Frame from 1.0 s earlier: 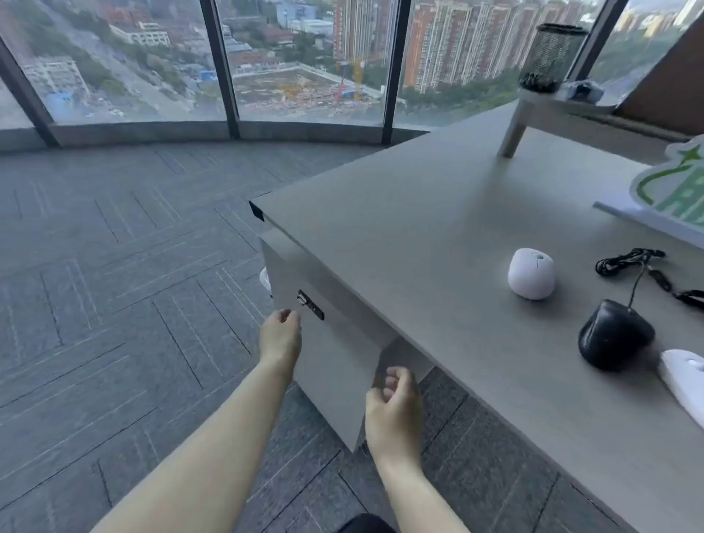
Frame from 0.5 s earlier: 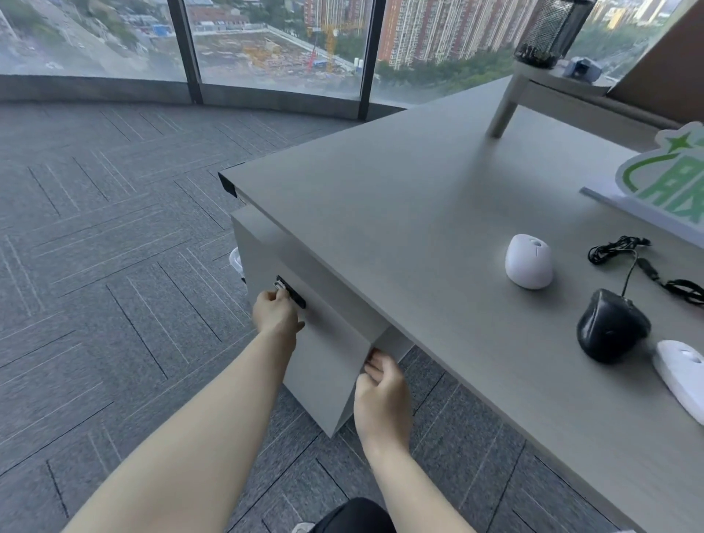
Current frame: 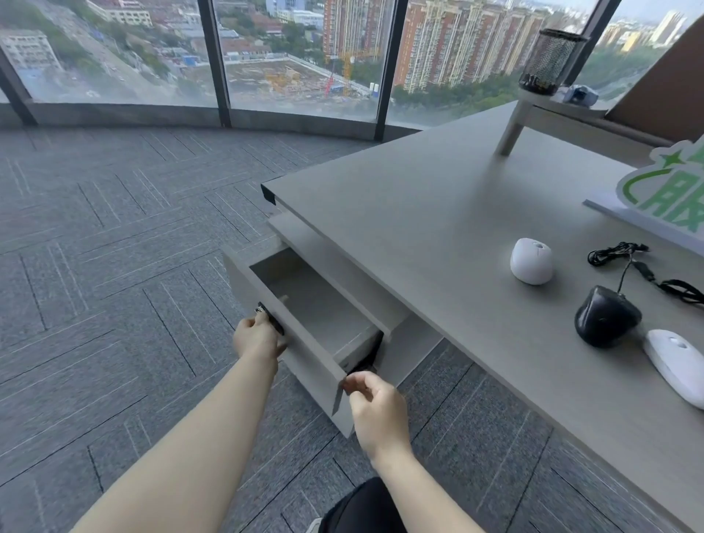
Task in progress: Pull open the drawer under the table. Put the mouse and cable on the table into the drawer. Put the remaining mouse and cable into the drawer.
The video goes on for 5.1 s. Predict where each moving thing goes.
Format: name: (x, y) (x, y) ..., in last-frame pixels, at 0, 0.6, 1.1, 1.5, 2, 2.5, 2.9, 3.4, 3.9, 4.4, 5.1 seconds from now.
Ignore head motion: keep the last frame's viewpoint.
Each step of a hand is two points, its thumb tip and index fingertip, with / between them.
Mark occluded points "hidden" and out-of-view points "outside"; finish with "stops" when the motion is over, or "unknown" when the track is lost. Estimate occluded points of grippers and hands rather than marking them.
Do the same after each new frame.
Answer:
grey desk drawer: (303, 316) (244, 373) (257, 356) stops
small white wireless mouse: (531, 260) (531, 260) (531, 260) (531, 260) (527, 248) (267, 237) (209, 340) (222, 349) (225, 369) stops
black wired mouse with cable: (606, 315) (606, 315) (606, 315) (606, 303) (606, 288) (471, 181) (271, 311) (283, 371) (273, 378) stops
long white wireless mouse: (676, 365) (676, 365) (676, 365) (676, 365) (676, 365) (676, 365) (676, 365) (676, 365) (676, 365) (680, 361) (389, 249)
black and silver wired mouse with cable: hidden hidden outside outside outside outside outside outside outside outside (636, 223)
left hand: (264, 316)/(271, 321) (129, 397)/(141, 393) (114, 358)/(113, 336) (495, 268)/(487, 244) (537, 265)/(530, 238) (283, 249)/(258, 216) (216, 351)/(201, 329) (235, 346)/(220, 338) (557, 296)/(550, 273) outside (408, 267)/(399, 225)
right hand: (354, 395)/(337, 385) (220, 518)/(196, 518) (312, 419)/(292, 406) (581, 304)/(603, 270) (593, 298)/(594, 276) (436, 192)/(441, 123) (268, 325)/(265, 305) (279, 346)/(281, 321) (677, 302)/(661, 271) outside (645, 233)/(662, 187)

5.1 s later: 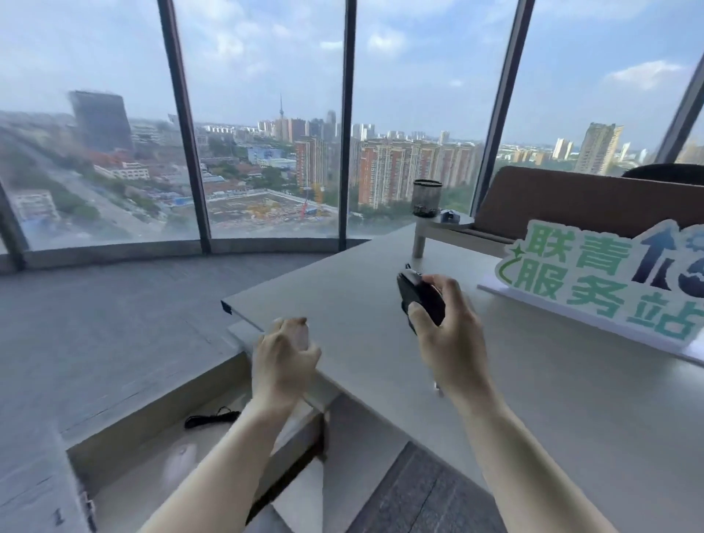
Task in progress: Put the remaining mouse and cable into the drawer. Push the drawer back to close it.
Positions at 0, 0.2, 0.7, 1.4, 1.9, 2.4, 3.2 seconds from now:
grey desk drawer: (187, 451) (187, 451) (187, 451) (187, 451) (173, 478) (213, 440) (271, 385)
long white wireless mouse: (297, 335) (182, 370) (120, 481) (129, 527) (129, 527) (129, 527) hidden
black and silver wired mouse with cable: (420, 299) (310, 298) (217, 412) (245, 450) (245, 450) (245, 450) hidden
left hand: (311, 346)/(305, 318) (193, 381)/(190, 358) (141, 469)/(141, 459) (99, 450)/(103, 431) outside/(84, 506) (165, 472)/(167, 441) (279, 407)/(271, 385)
right hand: (413, 304)/(417, 279) (301, 303)/(304, 282) (205, 417)/(212, 399) (194, 463)/(193, 467) outside outside/(215, 521) (307, 423)/(335, 413)

